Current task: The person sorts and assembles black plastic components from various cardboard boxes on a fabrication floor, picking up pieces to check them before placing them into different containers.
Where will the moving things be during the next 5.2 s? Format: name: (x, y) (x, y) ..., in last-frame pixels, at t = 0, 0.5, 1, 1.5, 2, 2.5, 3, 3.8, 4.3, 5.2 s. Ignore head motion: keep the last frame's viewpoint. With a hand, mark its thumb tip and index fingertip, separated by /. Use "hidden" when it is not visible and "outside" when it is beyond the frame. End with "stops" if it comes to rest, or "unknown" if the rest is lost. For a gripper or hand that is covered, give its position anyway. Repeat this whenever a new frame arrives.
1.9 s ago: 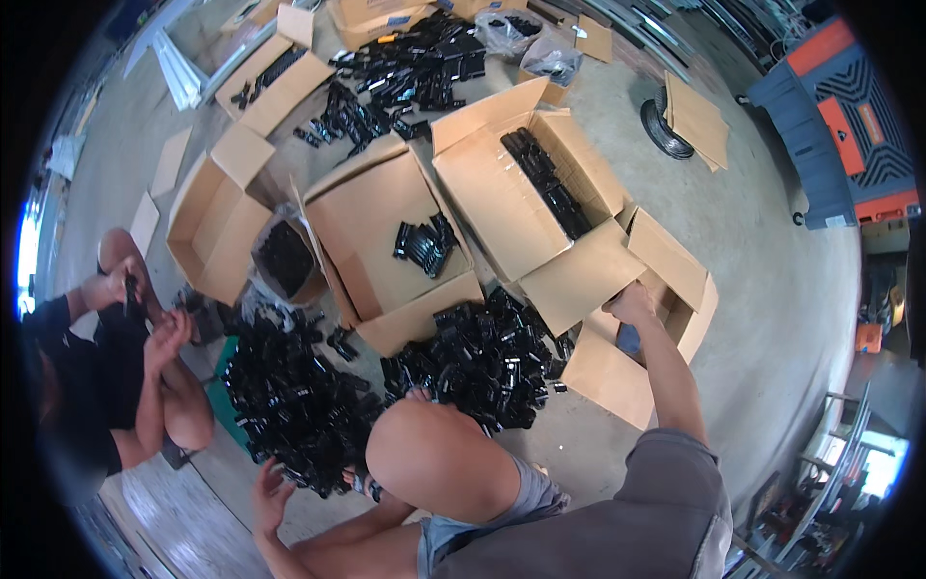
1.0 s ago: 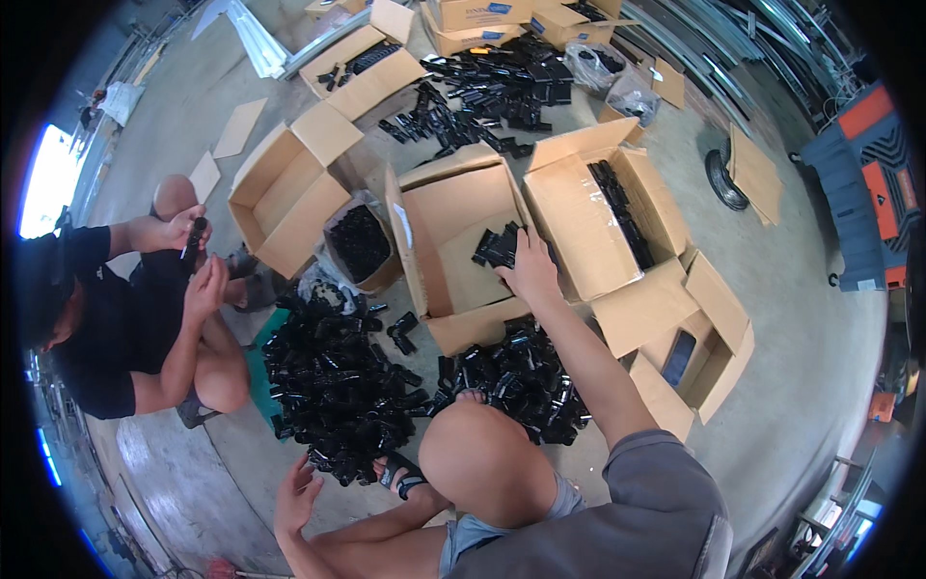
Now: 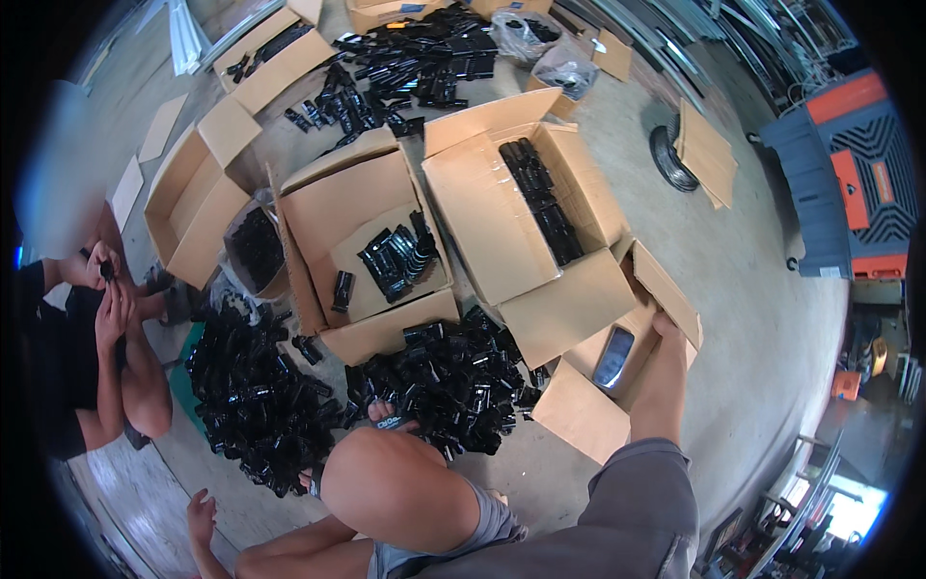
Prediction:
black pipe joint clamp: hidden hidden (442, 290) hidden hidden hidden hidden hidden hidden (400, 248)
left hand: (212, 500)/(206, 490) (233, 535)/(228, 525) (235, 506)/(219, 483) (245, 514)/(228, 487) (181, 514)/(157, 481) (218, 543)/(202, 525) (223, 511)/(212, 492) (334, 505)/(328, 483) (314, 465)/(307, 431) (300, 488)/(288, 447)
right hand: (661, 308)/(666, 296) (641, 296)/(652, 289) (430, 304)/(452, 284) (411, 283)/(420, 255) (175, 451)/(172, 420) (237, 509)/(235, 493) (238, 411)/(240, 396) (391, 207)/(400, 215) (408, 275)/(423, 256) (391, 274)/(412, 254)

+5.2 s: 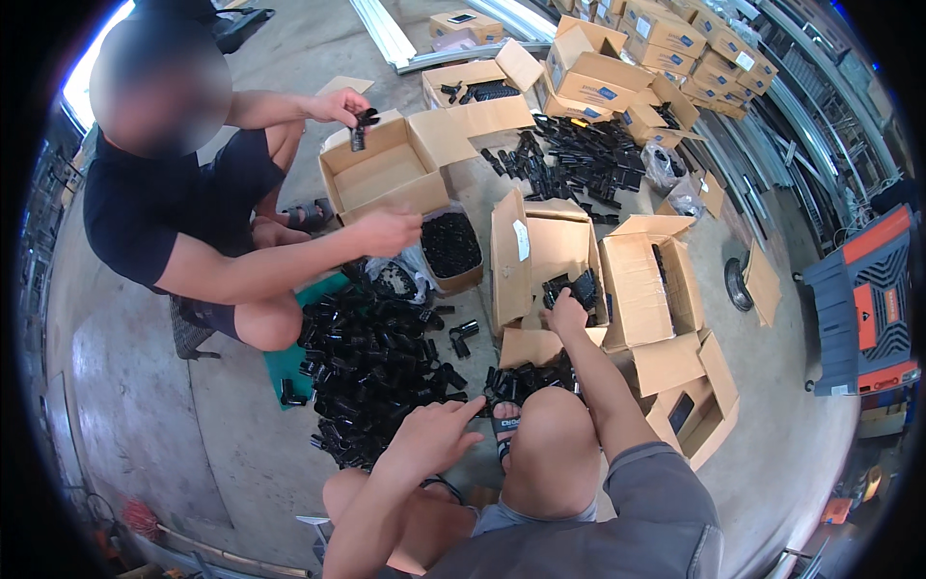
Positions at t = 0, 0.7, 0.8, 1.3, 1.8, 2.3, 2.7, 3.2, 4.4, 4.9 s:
black pipe joint clamp: (557, 292) (549, 307) (502, 338) (397, 345) (410, 353) (428, 358) (420, 361) (424, 369) stops
left hand: (479, 438)/(481, 400) (492, 380)/(495, 365) (467, 344)/(498, 353) (408, 371)/(401, 343) (420, 380)/(395, 348) (444, 385)/(410, 339) (442, 390)/(402, 327) (446, 403)/(409, 331) (444, 410)/(417, 348) (442, 405)/(416, 347)
right hand: (544, 310)/(563, 301) (535, 317)/(538, 287) (523, 341)/(500, 318) (401, 350)/(398, 331) (417, 344)/(426, 342) (433, 344)/(447, 346) (428, 342)/(430, 334) (427, 362)/(421, 333) (428, 381)/(413, 342) (429, 379)/(413, 342)

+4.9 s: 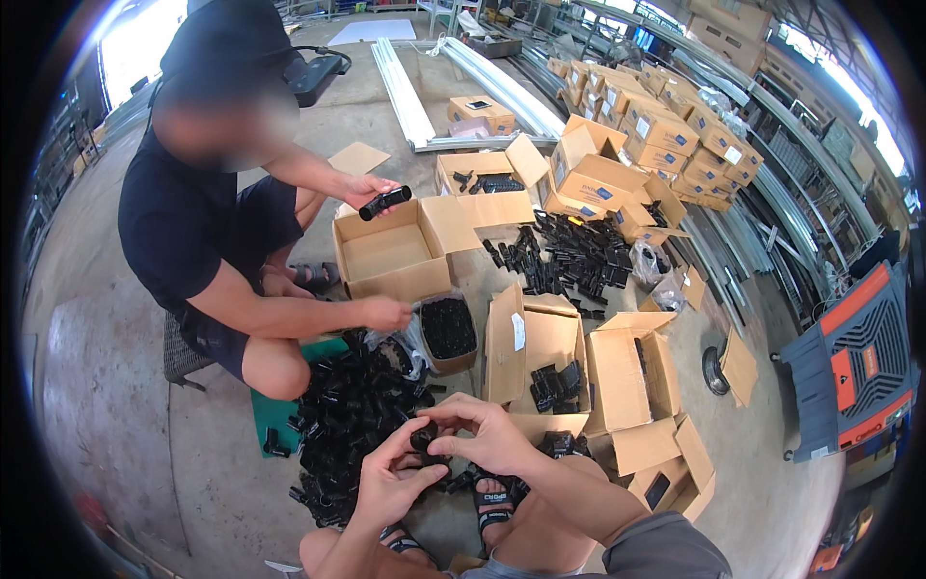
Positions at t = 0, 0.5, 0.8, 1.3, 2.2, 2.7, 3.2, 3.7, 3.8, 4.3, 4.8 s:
black pipe joint clamp: (428, 443) (380, 410) hidden hidden (397, 417) (385, 413) (353, 401) (370, 407) (372, 412) (374, 421) (376, 413)
small black bolt: hidden hidden hidden hidden (384, 407) (396, 378) (411, 365) (380, 389) (381, 394) hidden hidden
left hand: (442, 471)/(423, 417) (403, 423)/(367, 383) (411, 428)/(380, 368) (406, 429)/(359, 371) (404, 431)/(373, 396) (400, 436)/(367, 419) (367, 424)/(336, 414) (373, 432)/(354, 405) (375, 435)/(359, 409) (359, 439)/(355, 414) (371, 437)/(356, 411)
right hand: (433, 447)/(421, 413) (470, 322)/(467, 321) (458, 339)/(460, 336) (454, 345)/(457, 341) (399, 409)/(392, 404) (414, 382)/(403, 375) (414, 363)/(412, 359) (388, 392)/(369, 368) (391, 397)/(373, 372) (397, 413)/(384, 383) (397, 391)/(396, 374)

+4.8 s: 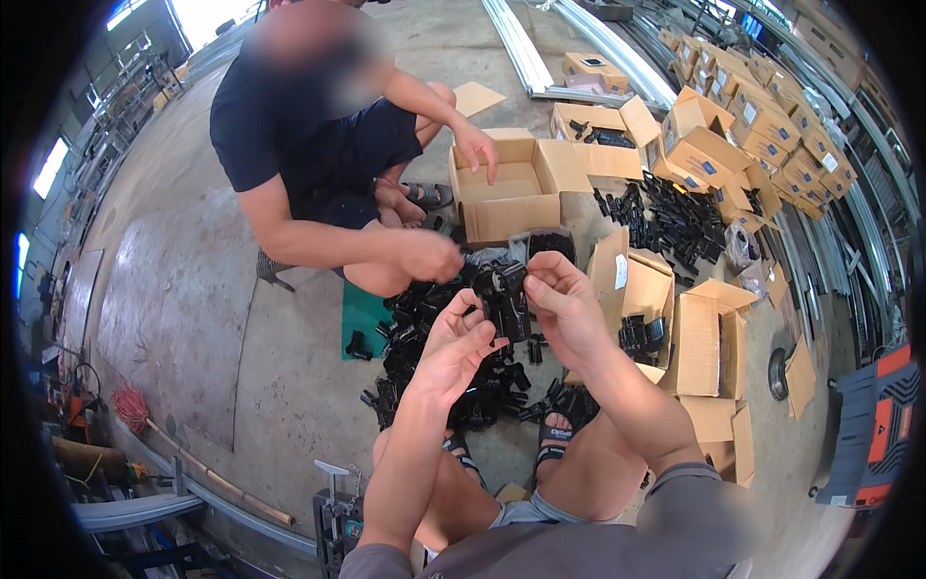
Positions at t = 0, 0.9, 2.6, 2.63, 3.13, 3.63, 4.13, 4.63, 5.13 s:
black pipe joint clamp: (503, 300) (499, 299) (380, 296) (380, 296) (415, 288) (477, 290) (496, 299) (505, 295) (507, 290)
small metal nut: hidden hidden hidden hidden (504, 273) (496, 289) (515, 301) (524, 300) (526, 297)
left hand: (494, 321)/(481, 298) (495, 324)/(483, 302) (383, 310)/(372, 301) (382, 310)/(372, 301) (423, 306)/(405, 300) (490, 318)/(463, 299) (509, 331)/(481, 309) (519, 325)/(491, 308) (520, 325)/(495, 308)
right hand: (529, 281)/(530, 265) (518, 282)/(532, 284) (507, 290)/(508, 284) (507, 289)/(508, 283) (507, 273)/(510, 264) (513, 296)/(506, 281) (524, 309)/(521, 292) (534, 308)/(530, 292) (535, 306)/(536, 298)

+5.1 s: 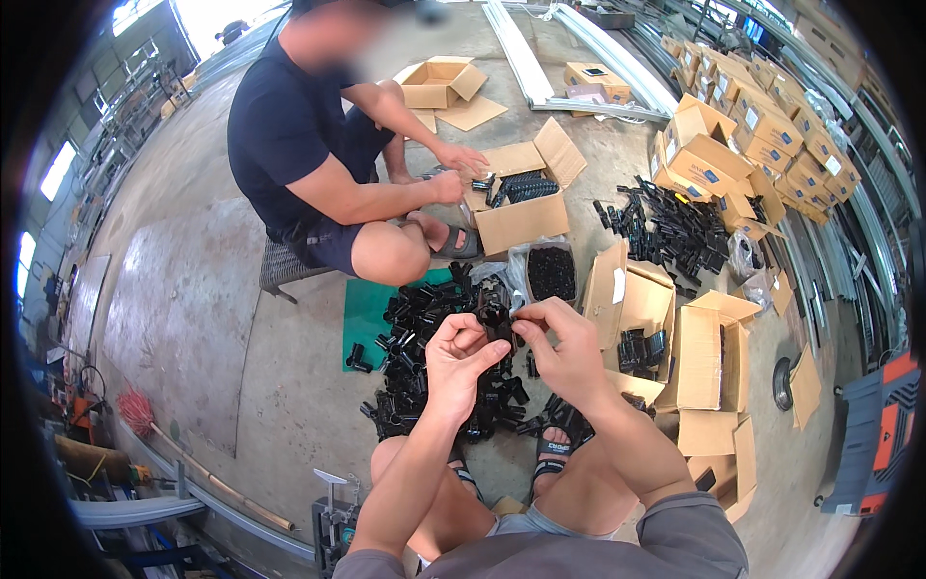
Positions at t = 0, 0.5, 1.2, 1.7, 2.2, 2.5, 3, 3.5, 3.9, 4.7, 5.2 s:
black pipe joint clamp: (493, 308) (492, 309) (495, 310) (546, 345) hidden hidden hidden hidden hidden hidden hidden
black pipe joint clamp: hidden hidden hidden hidden hidden hidden (628, 344) (619, 341) (521, 350) (521, 321) (526, 341)
left hand: (507, 343)/(482, 326) (499, 344)/(480, 325) (504, 346)/(485, 327) (545, 372)/(531, 353) (561, 389)/(551, 349) (545, 385)/(540, 352) (539, 385)/(534, 357) (547, 371)/(550, 359) (520, 362)/(521, 326) (520, 339)/(485, 285) (538, 367)/(514, 303)
right hand: (521, 324)/(522, 317) (521, 328)/(524, 318) (531, 320)/(534, 318) (558, 366)/(566, 316) (628, 393)/(643, 391) (622, 388)/(636, 387) (612, 361)/(629, 351) (612, 353)/(624, 337) (547, 366)/(535, 348) (528, 338)/(543, 312) (551, 327)/(541, 308)

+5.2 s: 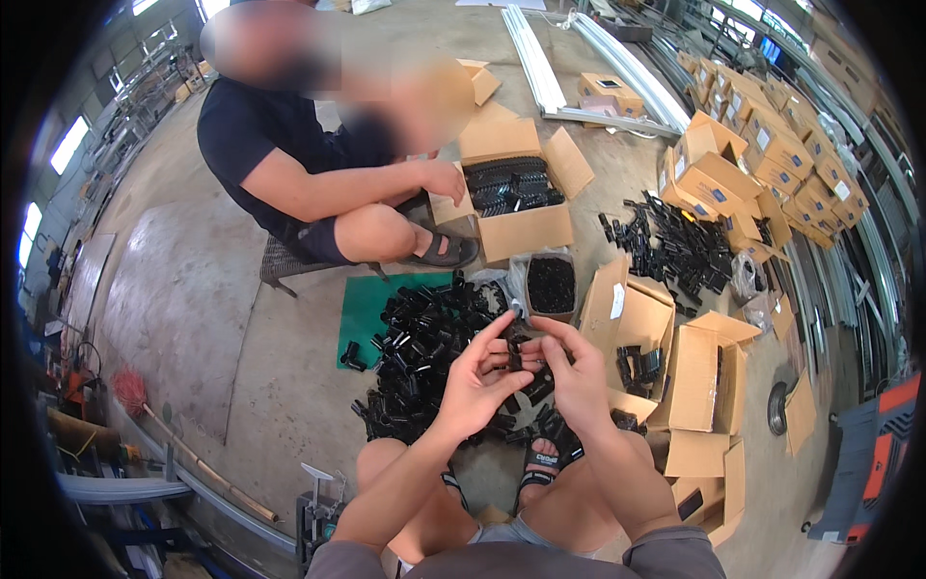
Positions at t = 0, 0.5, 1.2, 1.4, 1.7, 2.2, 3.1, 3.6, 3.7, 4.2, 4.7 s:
black pipe joint clamp: (517, 352) (521, 359) (518, 357) (523, 365) (522, 363) (524, 364) (470, 370) (496, 352) (501, 350) (503, 348) (511, 367)
small black bolt: hidden hidden hidden hidden hidden hidden hidden hidden hidden (540, 296) (506, 358)
left hand: (527, 379)/(507, 313) (526, 391)/(520, 330) (526, 391)/(515, 324) (527, 397)/(520, 334) (526, 396)/(519, 333) (529, 398)/(521, 333) (477, 382)/(481, 339) (491, 368)/(499, 327) (497, 369)/(503, 332) (500, 371)/(502, 317) (503, 385)/(496, 345)
right hand: (543, 340)/(534, 320) (542, 333)/(535, 320) (524, 365)/(528, 324) (526, 373)/(531, 331) (525, 373)/(530, 333) (527, 372)/(533, 334) (561, 295)/(562, 292) (549, 314)/(549, 311) (551, 312)/(552, 309) (546, 299)/(541, 287) (514, 368)/(509, 355)

